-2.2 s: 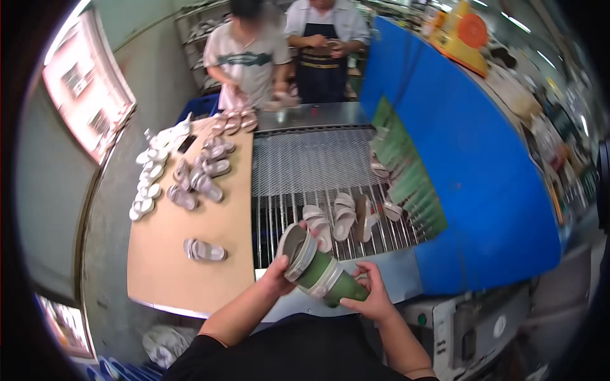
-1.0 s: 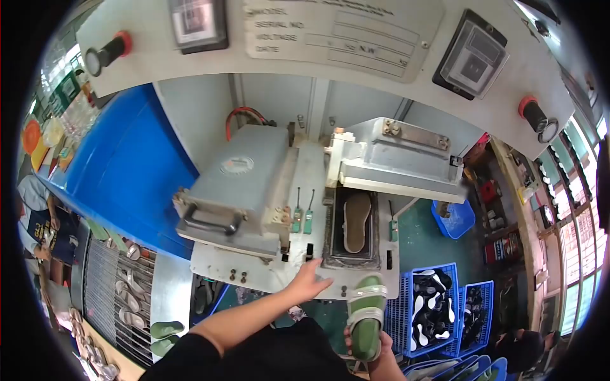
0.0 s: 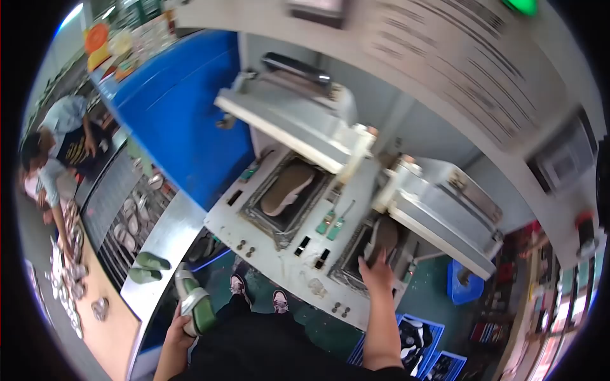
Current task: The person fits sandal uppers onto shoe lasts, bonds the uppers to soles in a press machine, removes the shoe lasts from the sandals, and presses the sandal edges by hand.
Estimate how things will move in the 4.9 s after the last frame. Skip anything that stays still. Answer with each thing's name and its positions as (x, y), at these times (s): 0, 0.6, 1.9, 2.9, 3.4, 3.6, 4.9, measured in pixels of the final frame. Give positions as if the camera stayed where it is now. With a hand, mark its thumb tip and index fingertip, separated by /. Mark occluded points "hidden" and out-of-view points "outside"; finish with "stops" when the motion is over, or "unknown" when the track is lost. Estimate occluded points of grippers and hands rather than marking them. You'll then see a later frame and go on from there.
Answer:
grey two-strap sandal: (191, 300) (145, 276) (88, 293) (91, 286) stops
grey two-strap sandal: (287, 189) (287, 189) (287, 189) (287, 189) (287, 189) (287, 189) (106, 312)
grey two-strap sandal: (125, 238) (125, 238) (117, 234) (84, 260) (122, 258) (209, 262) (233, 195)
green shoe last: (200, 310) (140, 283) (125, 240) (78, 257) (132, 270) (219, 282) hidden
left hand: (189, 318)/(188, 294) (137, 302)/(131, 274) (80, 292)/(81, 283) (72, 261)/(81, 245) (98, 228)/(125, 218) (194, 200)/(203, 191) (110, 324)/(114, 315)
right hand: (360, 260)/(386, 249) (206, 297)/(216, 291) (127, 251)/(137, 242) (72, 258)/(79, 241) (147, 269)/(146, 273) (232, 287)/(217, 282) (178, 246)/(194, 248)

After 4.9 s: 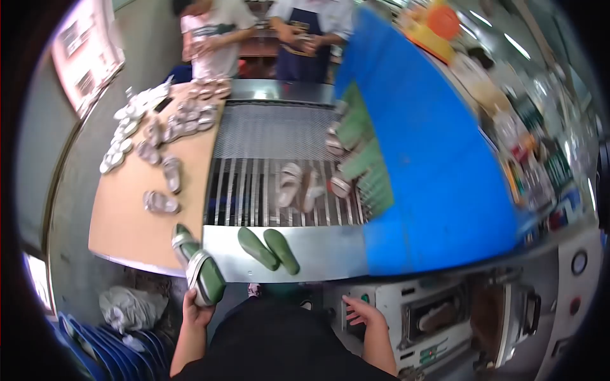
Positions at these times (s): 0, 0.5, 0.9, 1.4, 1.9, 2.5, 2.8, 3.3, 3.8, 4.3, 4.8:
grey two-strap sandal: (195, 267) (230, 225) (169, 161) (159, 183) stops
grey two-strap sandal: (289, 185) (289, 185) (289, 185) (290, 183) (262, 186) (285, 292) (338, 347) outside outside outside outside
green shoe last: (205, 274) (231, 247) (242, 231) (288, 196) (267, 192) (289, 307) (342, 360) outside outside outside outside
left hand: (194, 291)/(202, 275) (194, 261)/(208, 218) (156, 186)/(174, 166) (171, 215)/(183, 211) (199, 202)/(201, 192) (260, 249)/(300, 266) (352, 332)/(372, 326) outside outside outside outside/(439, 380)
right hand: (349, 295)/(350, 300) (244, 265)/(243, 242) (242, 255)/(244, 235) (278, 202)/(283, 208) (264, 214)/(274, 201) (325, 310)/(317, 290) (352, 358)/(332, 345) outside outside outside outside

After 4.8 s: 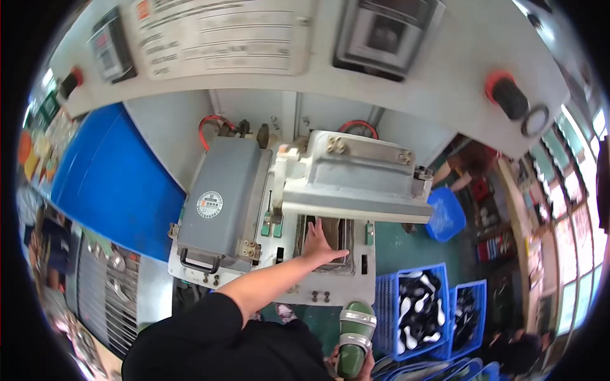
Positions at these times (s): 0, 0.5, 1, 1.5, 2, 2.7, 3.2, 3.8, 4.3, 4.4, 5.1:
grey two-strap sandal: (329, 233) (274, 278) (196, 353) (141, 325) (90, 345) outside stops
grey two-strap sandal: (356, 333) (347, 234) (311, 234) hidden hidden hidden hidden hidden hidden hidden hidden
grey two-strap sandal: (118, 289) (118, 289) (118, 289) (118, 289) (118, 289) (118, 289) (112, 296) (108, 293) (82, 344) (90, 344) (178, 290)
green shoe last: hidden (281, 301) (190, 365) (146, 357) (131, 333) (139, 296) (115, 305) (104, 296) (85, 343) (83, 345) (176, 305)
green shoe last: (353, 348) (333, 245) hidden hidden hidden hidden hidden hidden hidden hidden hidden
left hand: (343, 252)/(316, 218) (262, 298)/(273, 269) outside/(175, 355) outside/(102, 347) unknown
right hand: (373, 344)/(343, 337) (343, 241)/(356, 220) (312, 323)/(322, 316) (160, 343)/(165, 335) (136, 342)/(138, 334) (141, 302)/(147, 298) (119, 312)/(123, 305) (109, 306)/(112, 299) (90, 350)/(84, 334) (92, 354)/(85, 334) (180, 298)/(172, 303)

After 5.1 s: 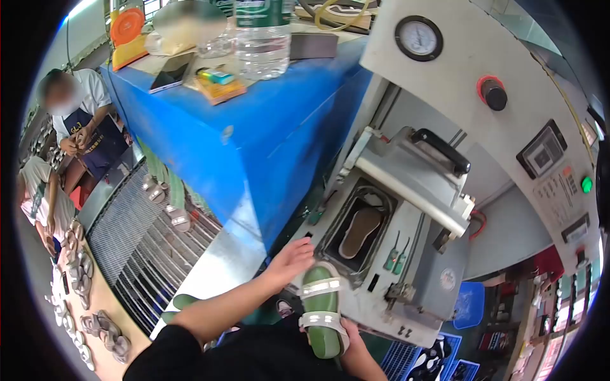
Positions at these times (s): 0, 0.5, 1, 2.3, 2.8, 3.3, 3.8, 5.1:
grey two-strap sandal: (359, 232) (357, 227) (187, 320) (94, 308) (112, 303) stops
grey two-strap sandal: (322, 305) (383, 276) (362, 225) hidden hidden hidden hidden hidden
grey two-strap sandal: (178, 218) (178, 218) (178, 218) (178, 218) (174, 210) (141, 299) (114, 323) (446, 374)
green shoe last: (323, 321) (375, 284) hidden hidden hidden hidden hidden hidden
green shoe last: hidden hidden (199, 325) (208, 293) (168, 233) (131, 280) (179, 337) outside
left hand: (314, 263)/(309, 241) (346, 245)/(343, 225) (187, 340)/(180, 322) (90, 323)/(89, 306) (133, 334)/(140, 325) (148, 307)/(124, 287) (93, 332)/(94, 298) (412, 324)/(413, 304)
right hand: (342, 317)/(310, 316) (391, 280)/(380, 274) (333, 247)/(355, 235) (220, 313)/(224, 297) (181, 239)/(179, 222) (140, 294)/(140, 283) (198, 364)/(197, 338) outside/(437, 377)

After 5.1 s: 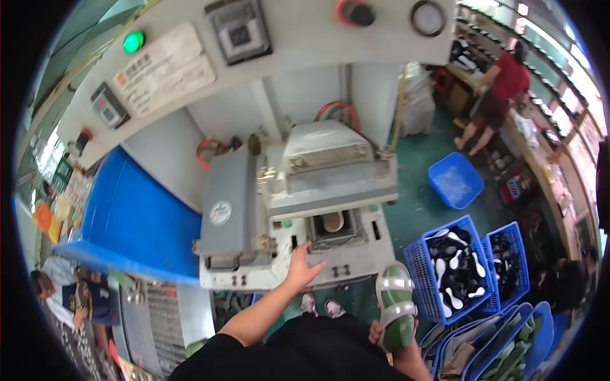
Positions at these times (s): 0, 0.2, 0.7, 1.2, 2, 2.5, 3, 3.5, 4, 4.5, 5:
grey two-strap sandal: (333, 221) (327, 193) (286, 269) outside (154, 364) outside outside stops
grey two-strap sandal: (396, 300) (415, 326) (370, 251) (248, 230) hidden hidden hidden hidden hidden hidden hidden
grey two-strap sandal: (135, 296) (135, 296) (135, 296) (135, 296) (135, 296) (135, 296) (135, 296) (132, 298) (154, 372) outside (152, 370)
green shoe last: (397, 316) (408, 337) (378, 258) hidden hidden hidden hidden hidden hidden hidden hidden
green shoe last: hidden hidden (294, 286) outside (205, 374) (177, 354) (167, 327) (140, 314) (144, 366) (158, 379) (148, 371)
left hand: (323, 263)/(310, 244) (349, 215)/(317, 196) (277, 286)/(280, 262) outside outside/(137, 378) outside outside outside (163, 369)/(153, 366) outside (143, 372)/(141, 360)
right hand: (418, 320)/(379, 311) (418, 337)/(398, 325) (388, 259)/(384, 246) (314, 236)/(327, 214) (175, 376)/(166, 364) (188, 363)/(182, 352) (172, 332)/(171, 319) (143, 310)/(139, 304) (147, 368)/(151, 366) (159, 379)/(156, 368) (136, 368)/(134, 355)

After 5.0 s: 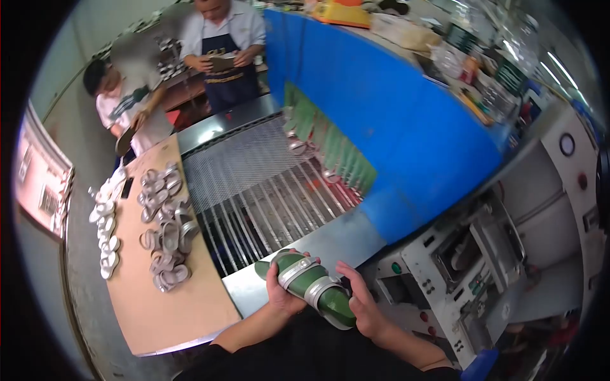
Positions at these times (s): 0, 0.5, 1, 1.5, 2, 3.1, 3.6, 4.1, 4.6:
grey two-strap sandal: (464, 252) (464, 252) (469, 244) (345, 282) (262, 285) (138, 248) (161, 260) stops
grey two-strap sandal: (310, 286) (454, 286) (474, 291) (476, 241) (465, 250) hidden hidden hidden hidden
green shoe last: hidden hidden hidden (349, 295) (279, 295) (305, 265) (333, 237) (288, 161) (301, 184)
green shoe last: (319, 292) (442, 300) (463, 299) hidden hidden hidden hidden hidden hidden
left hand: (272, 260)/(296, 250) (467, 233)/(458, 229) (462, 260)/(462, 240) (341, 306)/(331, 283) (275, 321)/(254, 287) (140, 267)/(145, 251) (164, 276)/(167, 270) (260, 311)/(254, 308) (245, 305)/(243, 306)
right hand: (346, 298)/(341, 267) (454, 302)/(432, 297) (476, 308)/(466, 299) (460, 248)/(475, 244) (362, 260)/(368, 258) (309, 288)/(309, 273) (337, 256)/(341, 250) (301, 168)/(304, 160) (315, 189)/(316, 178)

